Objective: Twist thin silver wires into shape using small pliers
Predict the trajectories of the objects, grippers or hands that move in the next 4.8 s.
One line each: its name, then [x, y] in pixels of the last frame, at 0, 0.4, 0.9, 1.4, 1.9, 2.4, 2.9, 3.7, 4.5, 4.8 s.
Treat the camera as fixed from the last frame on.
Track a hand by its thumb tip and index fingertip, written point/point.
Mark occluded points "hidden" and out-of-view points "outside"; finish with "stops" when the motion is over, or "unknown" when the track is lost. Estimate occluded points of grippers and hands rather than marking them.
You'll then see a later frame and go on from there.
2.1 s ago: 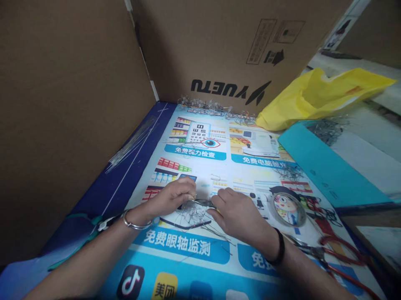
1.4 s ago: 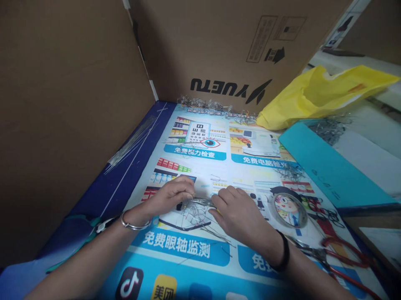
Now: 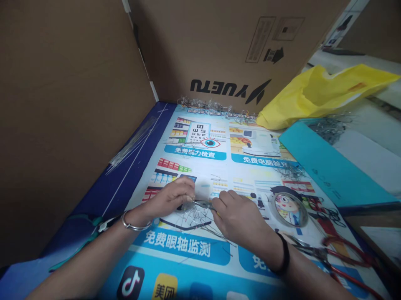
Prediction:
yellow-handled pliers: [209, 206] [228, 193] [235, 195] stops
left hand: [193, 197]/[194, 204] [191, 190]/[192, 196] [194, 193]/[194, 198] [191, 194]/[193, 200] [192, 193]/[196, 195] [191, 193]/[192, 199] [187, 188]/[188, 192] [187, 188]/[192, 183] [192, 190]/[198, 190] [188, 190]/[193, 192]
right hand: [214, 209]/[217, 210] [226, 197]/[229, 194] [214, 195]/[209, 190] [204, 194]/[199, 199] [205, 194]/[201, 196] [206, 194]/[203, 200] [203, 197]/[207, 187] [206, 199]/[200, 194] stops

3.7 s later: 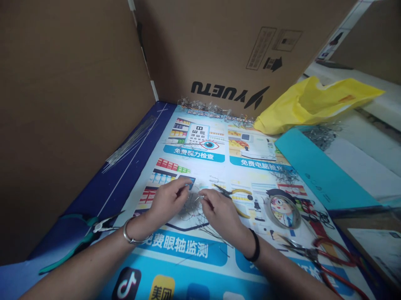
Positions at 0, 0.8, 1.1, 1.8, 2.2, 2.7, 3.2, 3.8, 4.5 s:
yellow-handled pliers: [234, 197] [234, 197] [234, 197] [234, 197] [234, 197] [234, 197] [234, 197] [229, 194] [212, 199]
left hand: [186, 188]/[192, 184] [192, 191]/[198, 191] [188, 190]/[193, 193] [186, 198]/[187, 204] [185, 200]/[186, 206] [187, 196]/[190, 199] [191, 194]/[190, 198] [185, 189]/[185, 192] [183, 189]/[183, 193]
right hand: [204, 200]/[199, 195] [204, 200]/[199, 194] [203, 201]/[200, 195] [203, 202]/[197, 197] [201, 202]/[196, 201] [201, 202]/[198, 203] [202, 202]/[198, 198] [235, 202]/[229, 191] [213, 205]/[215, 196]

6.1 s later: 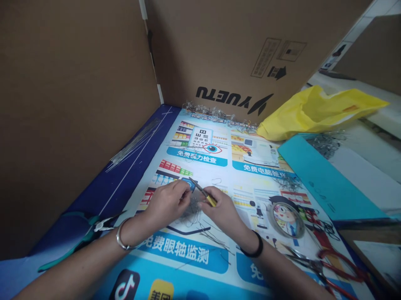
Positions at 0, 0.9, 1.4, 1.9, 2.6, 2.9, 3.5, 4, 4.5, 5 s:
yellow-handled pliers: [207, 197] [206, 189] stops
right hand: [202, 203]/[201, 196] [204, 193]/[201, 188] [201, 196]/[199, 190] stops

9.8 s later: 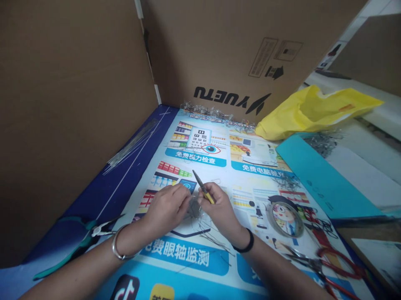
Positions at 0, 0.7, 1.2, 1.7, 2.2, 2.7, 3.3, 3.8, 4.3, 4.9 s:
right hand: [200, 199]/[202, 195] [198, 201]/[199, 195] [197, 200]/[199, 194] [199, 198]/[202, 194] [198, 198]/[202, 195] [199, 198]/[201, 194] [199, 197]/[202, 194] [195, 204]/[198, 195] [196, 206]/[196, 193] [198, 201]/[197, 193]

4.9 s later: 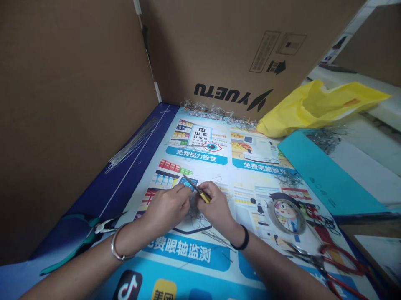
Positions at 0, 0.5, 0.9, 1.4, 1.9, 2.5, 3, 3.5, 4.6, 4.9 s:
left hand: [183, 197]/[185, 201] [182, 199]/[186, 203] [183, 198]/[187, 202] [182, 198]/[185, 201] [182, 198]/[185, 201] [182, 196]/[186, 198] [182, 197]/[186, 200] [185, 196]/[188, 200] [191, 194]/[194, 200] [191, 196]/[192, 203]

